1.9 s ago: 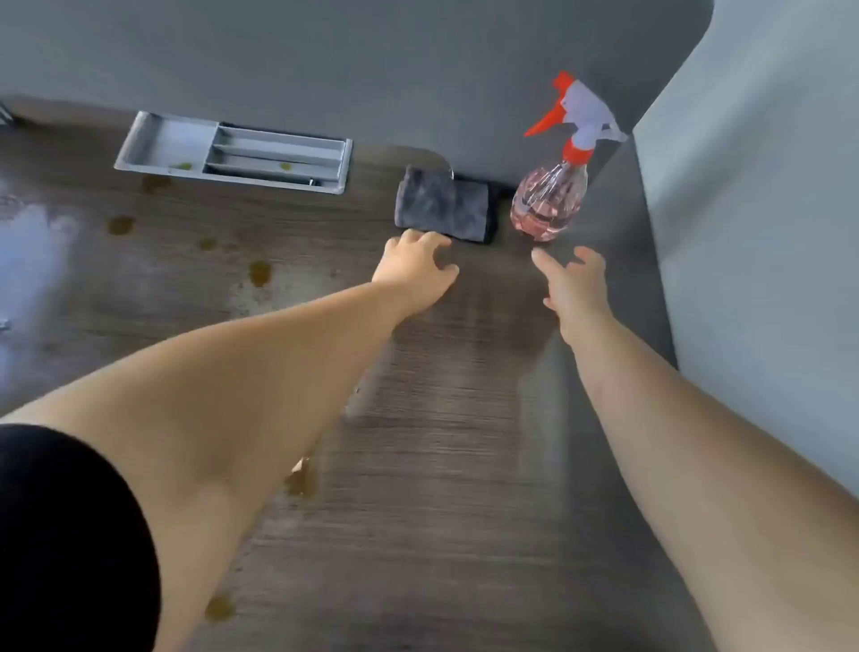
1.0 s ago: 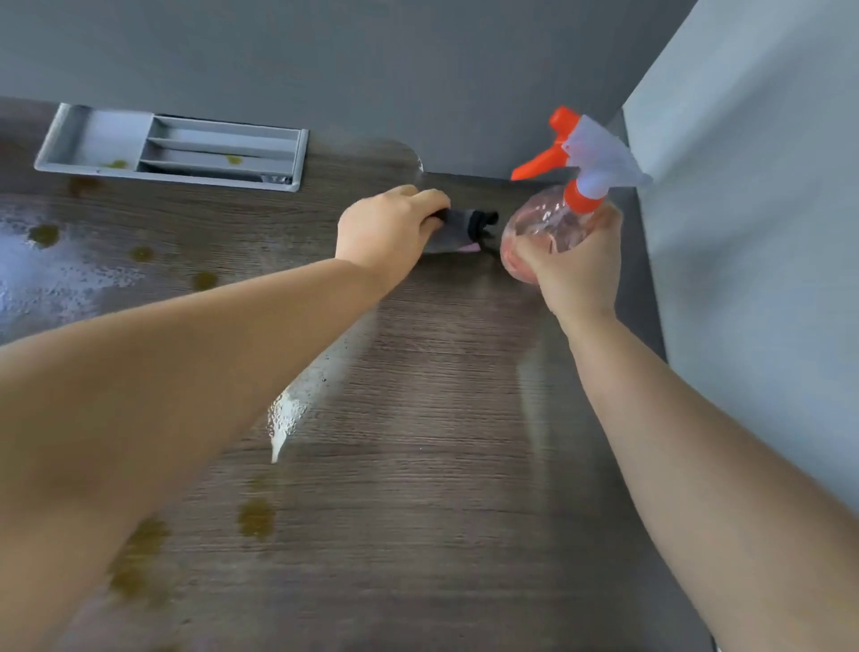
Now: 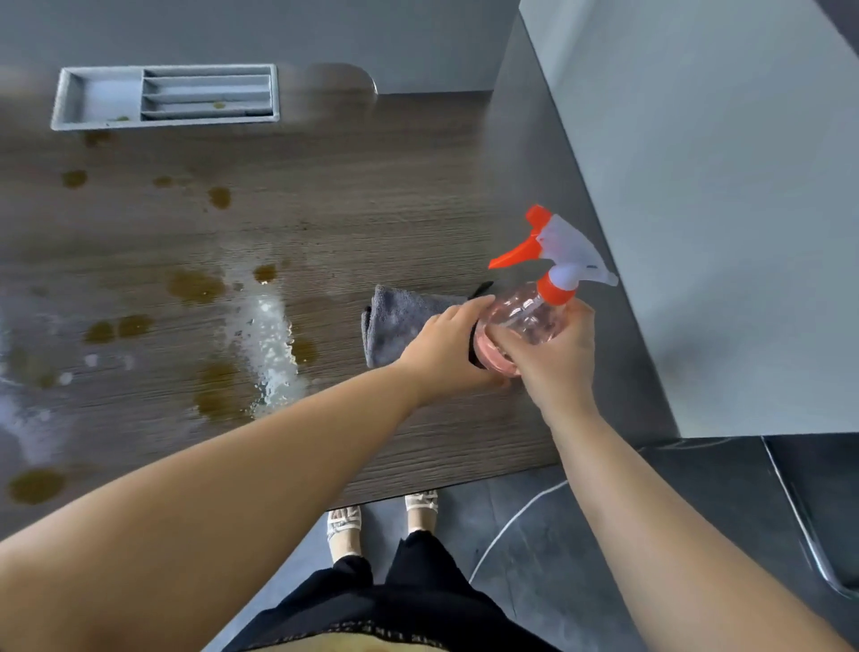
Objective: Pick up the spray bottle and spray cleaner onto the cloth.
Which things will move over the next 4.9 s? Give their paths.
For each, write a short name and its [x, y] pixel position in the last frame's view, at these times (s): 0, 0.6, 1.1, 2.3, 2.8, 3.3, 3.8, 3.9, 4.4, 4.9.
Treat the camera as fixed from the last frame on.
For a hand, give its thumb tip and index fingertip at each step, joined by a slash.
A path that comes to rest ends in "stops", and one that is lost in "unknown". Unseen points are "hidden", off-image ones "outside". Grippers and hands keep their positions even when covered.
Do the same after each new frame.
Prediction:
pink spray bottle with red trigger: [536, 309] [563, 327] [549, 403] [488, 402] [519, 432] [528, 437] [504, 417] [507, 425] [501, 420] [465, 419]
left hand: [511, 378]/[493, 296] [540, 402]/[529, 321] [426, 407]/[412, 335] [402, 400]/[390, 347] [403, 399]/[391, 347] [403, 400]/[391, 346] [403, 401]/[391, 346] [403, 401]/[391, 346] [403, 404]/[391, 349] [387, 404]/[379, 356]
right hand: [486, 326]/[542, 300] [548, 266]/[528, 222] [471, 334]/[460, 326] [419, 342]/[425, 357] [440, 371]/[440, 371] [453, 373]/[461, 385] [428, 352]/[434, 351] [422, 366]/[423, 349] [429, 357]/[436, 362] [388, 357]/[388, 348]

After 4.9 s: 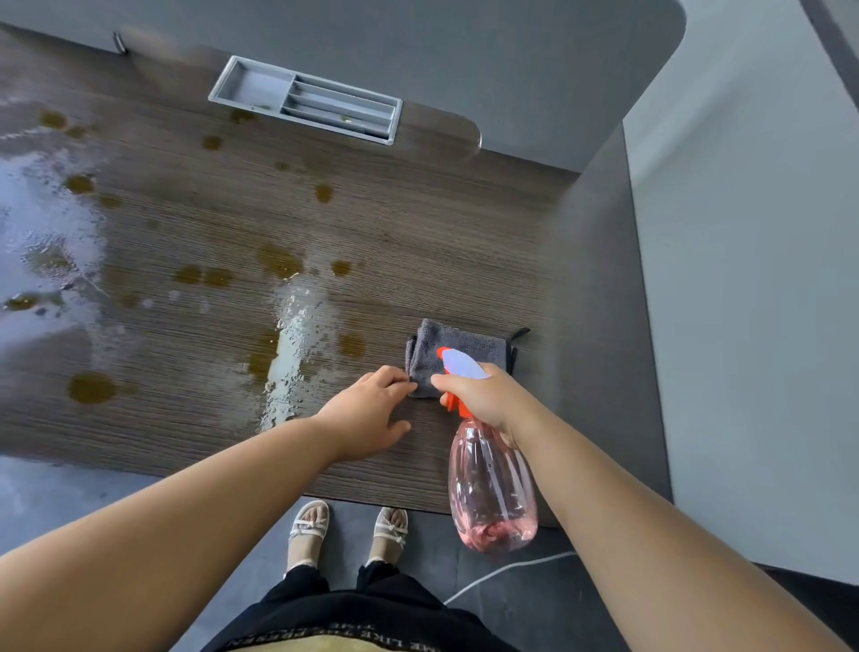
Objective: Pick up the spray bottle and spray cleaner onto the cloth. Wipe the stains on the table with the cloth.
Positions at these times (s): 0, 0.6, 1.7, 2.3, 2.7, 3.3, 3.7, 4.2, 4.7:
pink spray bottle with red trigger: [485, 454] [509, 469] [547, 464] [558, 489] [560, 485] [606, 361] [616, 358] stops
left hand: [416, 417]/[420, 372] [414, 417]/[420, 373] [453, 415]/[456, 374] [458, 413]/[459, 378] [462, 414]/[456, 380] [464, 413]/[462, 375] [446, 362]/[449, 348] [448, 328]/[439, 323] [432, 404]/[436, 368]
right hand: [433, 375]/[432, 368] [458, 386]/[457, 366] [508, 382]/[504, 376] [516, 399]/[516, 367] [538, 400]/[538, 369] [647, 310]/[673, 293] [602, 400]/[637, 399] [487, 401]/[485, 383] [468, 405]/[467, 386]

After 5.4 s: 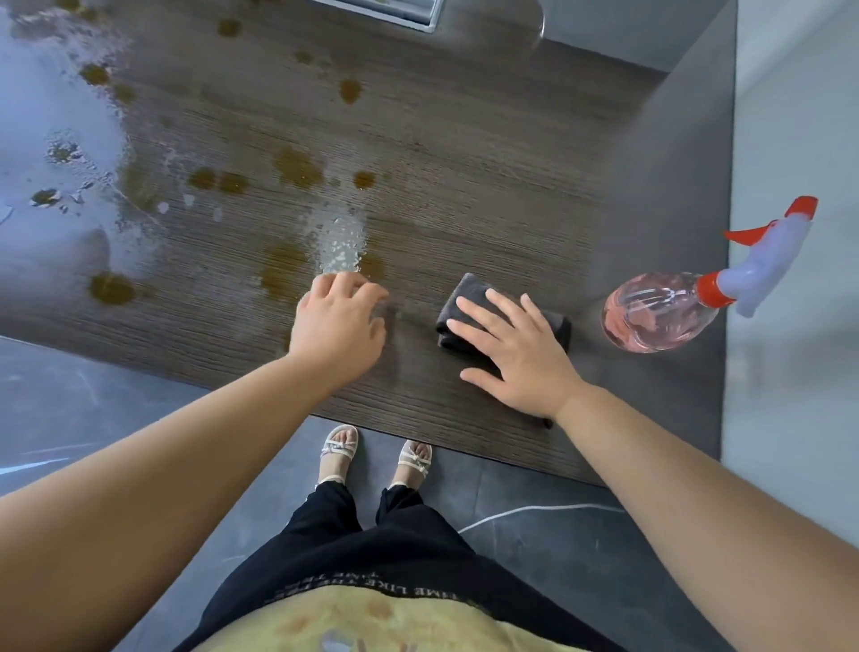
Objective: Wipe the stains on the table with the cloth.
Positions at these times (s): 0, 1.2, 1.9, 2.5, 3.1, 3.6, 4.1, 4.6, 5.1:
folded dark gray cloth: [497, 323] [408, 347] [410, 267] [365, 352] [388, 310] [337, 315] [317, 335] [341, 299] [353, 257]
left hand: [379, 310]/[383, 282] [224, 371]/[227, 325] [229, 370]/[232, 324] [225, 376]/[232, 318] [220, 377]/[227, 321] [218, 374]/[230, 324] [217, 365]/[229, 320] [215, 336]/[225, 292] [214, 346]/[226, 286]
right hand: [463, 368]/[454, 324] [379, 384]/[366, 347] [360, 269]/[371, 231] [334, 388]/[315, 357] [347, 328]/[351, 291] [291, 341]/[293, 303] [285, 367]/[267, 332] [314, 330]/[294, 300] [314, 272]/[314, 233]

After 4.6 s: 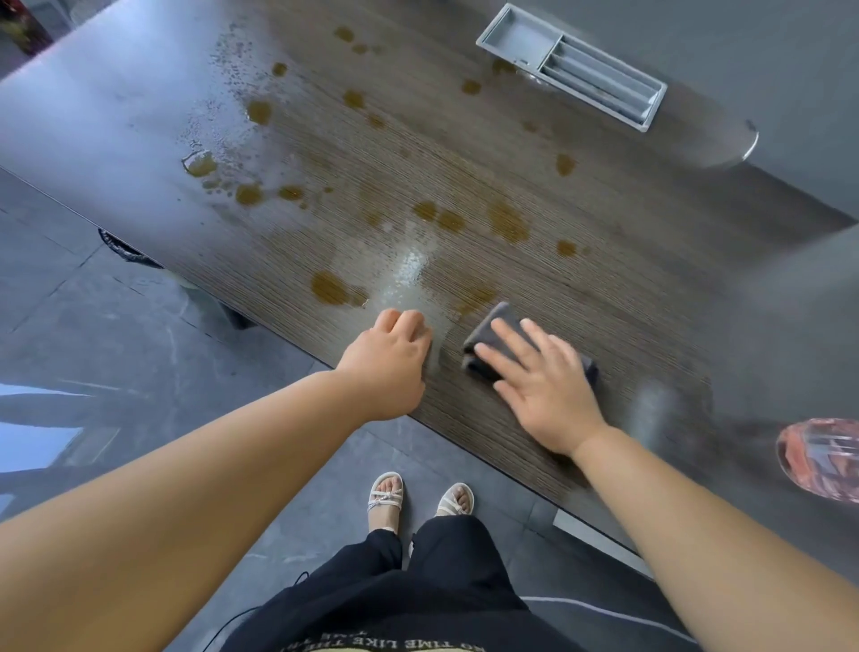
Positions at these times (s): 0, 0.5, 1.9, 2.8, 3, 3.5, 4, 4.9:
folded dark gray cloth: [518, 352] [534, 314] [535, 340] [559, 303] [609, 264] [641, 265] [632, 227] [654, 297]
left hand: [423, 361]/[432, 320] [415, 368]/[432, 314] [477, 326]/[478, 293] [489, 325]/[482, 284] [496, 319]/[480, 287] [530, 328]/[530, 276] [531, 330]/[525, 279] [561, 347]/[560, 305]
right hand: [497, 377]/[482, 342] [506, 321]/[513, 285] [510, 361]/[501, 323] [536, 327]/[524, 294] [582, 268]/[587, 239] [608, 259]/[624, 234] [599, 219]/[612, 193] [625, 299]/[636, 270]

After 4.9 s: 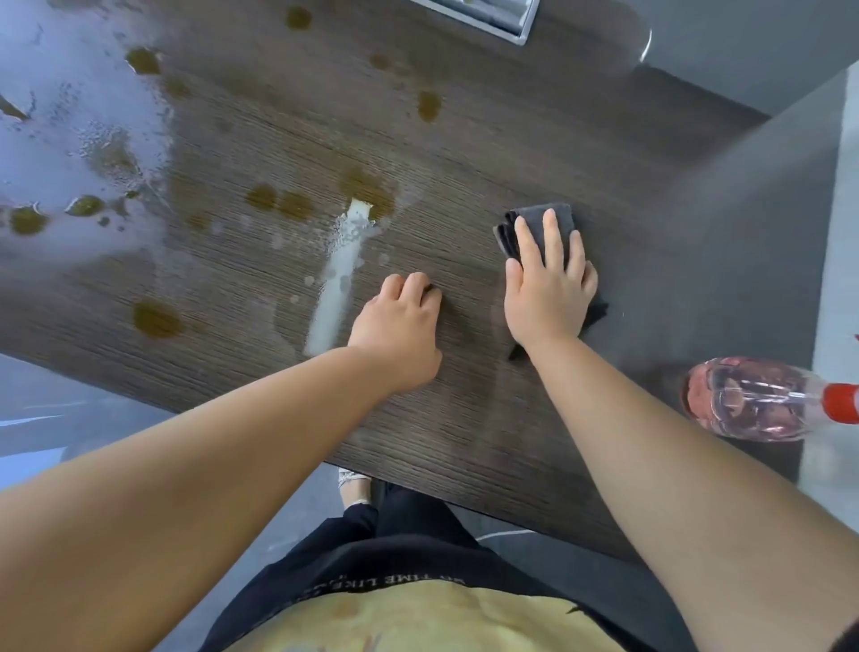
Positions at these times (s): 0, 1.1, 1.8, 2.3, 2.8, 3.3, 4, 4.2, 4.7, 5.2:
folded dark gray cloth: [544, 253] [420, 243] [416, 193] [397, 202] [337, 262] [332, 331] [266, 348] [305, 340] [242, 269] [212, 275]
left hand: [439, 336]/[437, 284] [342, 324]/[308, 255] [329, 337]/[312, 259] [319, 327]/[312, 265] [211, 344]/[201, 306] [184, 416]/[165, 381] [146, 418]/[142, 364] [122, 416]/[116, 362] [82, 407]/[110, 361] [66, 403]/[100, 359]
right hand: [512, 261]/[523, 224] [396, 275]/[387, 238] [380, 196]/[392, 154] [357, 212]/[367, 173] [317, 293]/[305, 253] [324, 370]/[291, 347] [247, 388]/[226, 346] [300, 380]/[266, 351] [221, 298]/[207, 256] [173, 296]/[168, 247]

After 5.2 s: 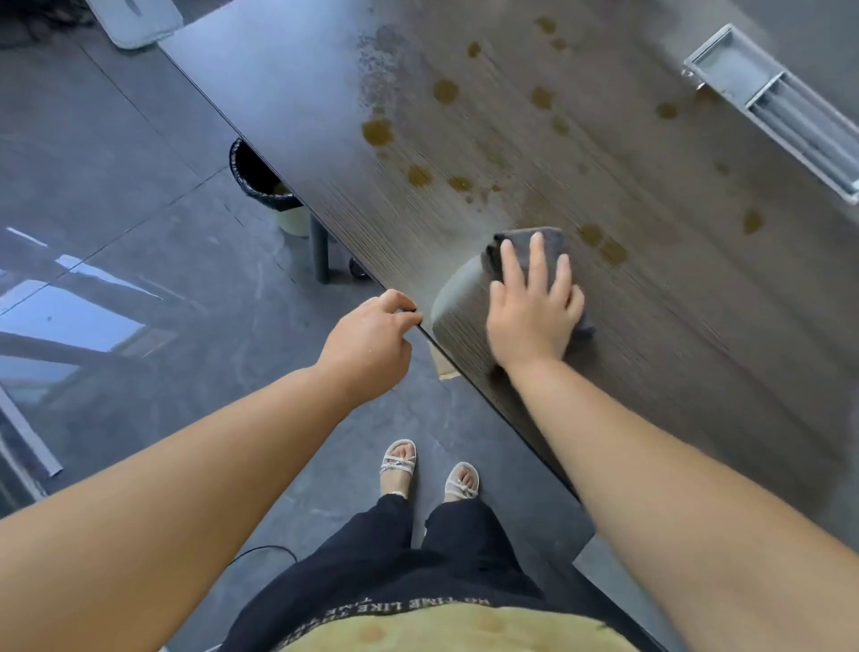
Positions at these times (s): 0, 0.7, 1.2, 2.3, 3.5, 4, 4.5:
folded dark gray cloth: [536, 278] [598, 352] [657, 320] [591, 275] [645, 243] [552, 245] [535, 231]
left hand: [401, 325]/[425, 301] [459, 318]/[470, 285] [507, 308]/[516, 273] [522, 288]/[527, 270] [526, 309]/[534, 259] [504, 291]/[507, 262] [481, 298]/[488, 260]
right hand: [498, 280]/[510, 241] [569, 373]/[557, 334] [626, 332]/[628, 292] [559, 289]/[561, 254] [603, 239]/[618, 209] [525, 271]/[519, 236] [517, 262]/[499, 234]

